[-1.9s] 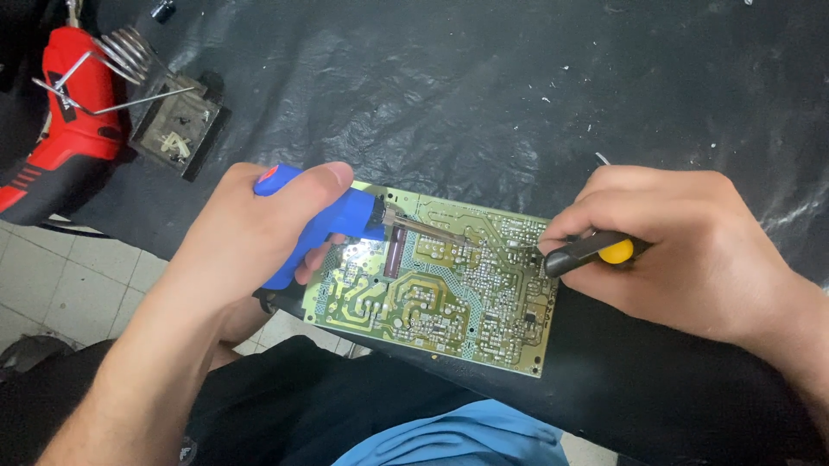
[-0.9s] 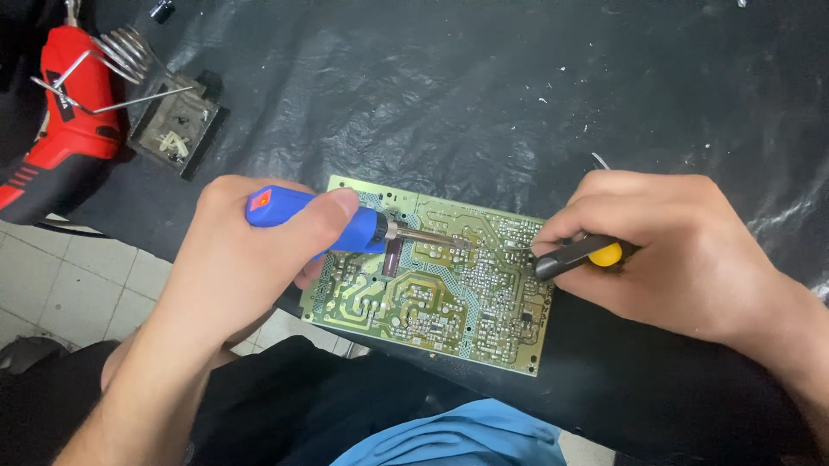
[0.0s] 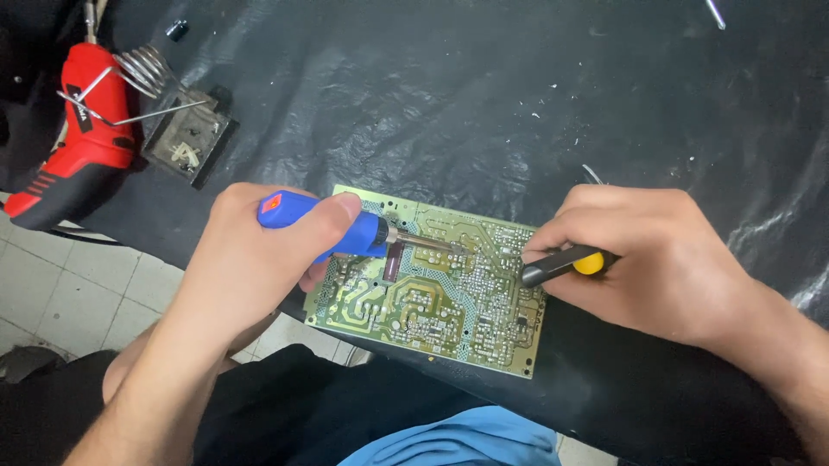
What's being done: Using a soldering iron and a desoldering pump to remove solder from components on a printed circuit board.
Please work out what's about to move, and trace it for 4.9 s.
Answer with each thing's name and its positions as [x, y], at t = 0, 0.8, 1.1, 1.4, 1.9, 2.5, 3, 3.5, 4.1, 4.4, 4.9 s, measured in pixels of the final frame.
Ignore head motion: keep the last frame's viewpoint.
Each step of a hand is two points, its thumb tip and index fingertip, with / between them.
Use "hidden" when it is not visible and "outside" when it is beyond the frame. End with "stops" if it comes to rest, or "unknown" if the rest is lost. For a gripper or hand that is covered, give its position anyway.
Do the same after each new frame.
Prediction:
black and yellow desoldering pump: [575, 261] [753, 46] outside [738, 129] [758, 139] [699, 184] [663, 234] [653, 253] [653, 273] [646, 275] [642, 308]
left hand: [348, 200]/[308, 283] [351, 191]/[306, 281] [353, 190]/[312, 267] [357, 187]/[309, 270] [354, 188]/[302, 278] [354, 189]/[312, 269] stops
right hand: [544, 276]/[534, 263] [698, 76]/outside outside [785, 108]/[746, 56] [698, 142]/[731, 114] [754, 180]/[684, 163] [679, 242]/[655, 211] [658, 261]/[639, 234] [669, 295]/[647, 246] [659, 300]/[639, 248] [647, 328]/[634, 278]

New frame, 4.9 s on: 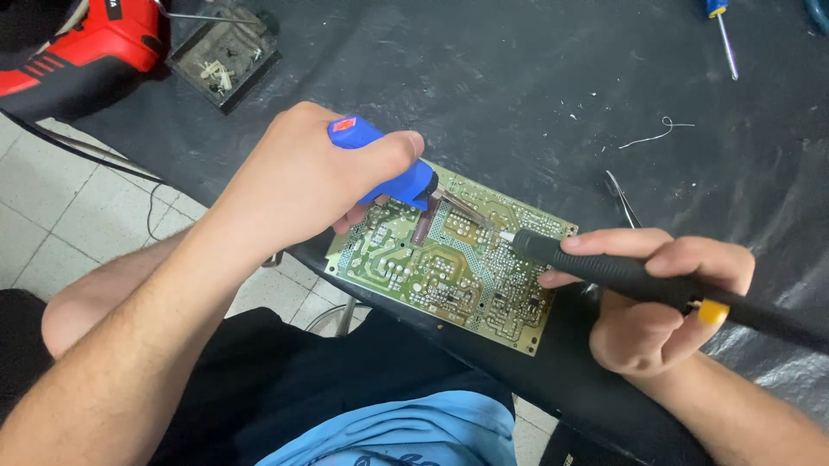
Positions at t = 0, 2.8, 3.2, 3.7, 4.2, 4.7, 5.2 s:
blue soldering gun: [405, 180] [339, 154] [339, 154] [341, 152] [342, 159] [376, 190] [396, 191]
black and yellow desoldering pump: [674, 290] hidden hidden outside [701, 117] [650, 232] [602, 246]
piece of solder wire: [658, 132] [658, 132] [658, 132] [658, 132] [636, 141] hidden hidden
left hand: [418, 143]/[359, 210] [351, 100]/[345, 180] [351, 98]/[343, 175] [353, 97]/[345, 168] [362, 104]/[349, 169] [391, 145]/[345, 225] [410, 151]/[356, 220]

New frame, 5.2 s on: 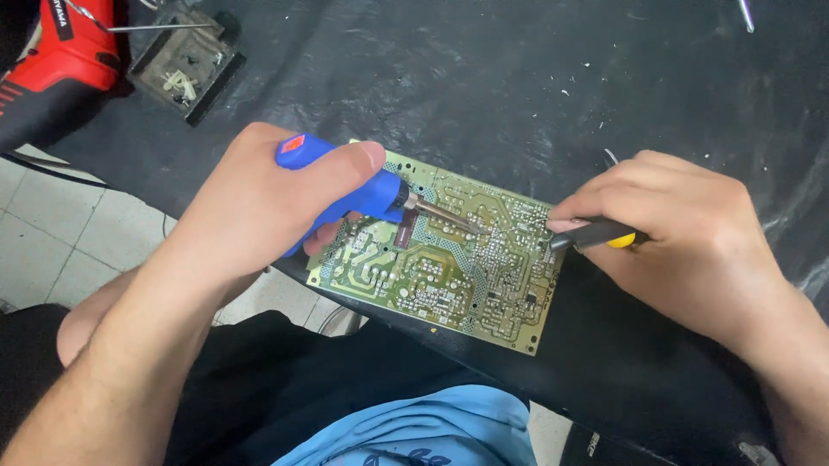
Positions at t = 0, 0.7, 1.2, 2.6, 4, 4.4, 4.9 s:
black and yellow desoldering pump: [600, 234] [591, 244] [589, 245] hidden [752, 224] [726, 223] [700, 292]
left hand: [379, 149]/[325, 229] [383, 143]/[343, 209] [383, 142]/[342, 214] [377, 137]/[332, 220] [379, 136]/[340, 214] [378, 139]/[332, 219] [378, 139]/[333, 218]

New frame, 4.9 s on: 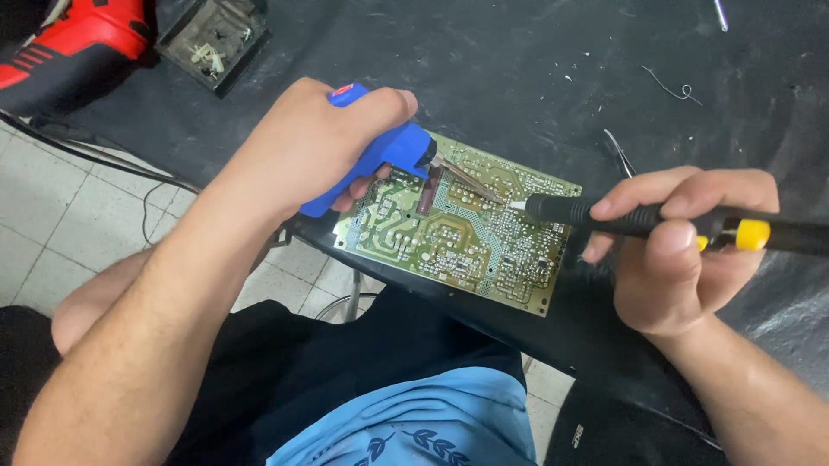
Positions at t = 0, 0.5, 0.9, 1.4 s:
black and yellow desoldering pump: [700, 227] [669, 269] [661, 274] [651, 295]
right hand: [678, 224]/[682, 206] [638, 270]/[643, 248] [630, 278]/[642, 253] [618, 300]/[621, 272]

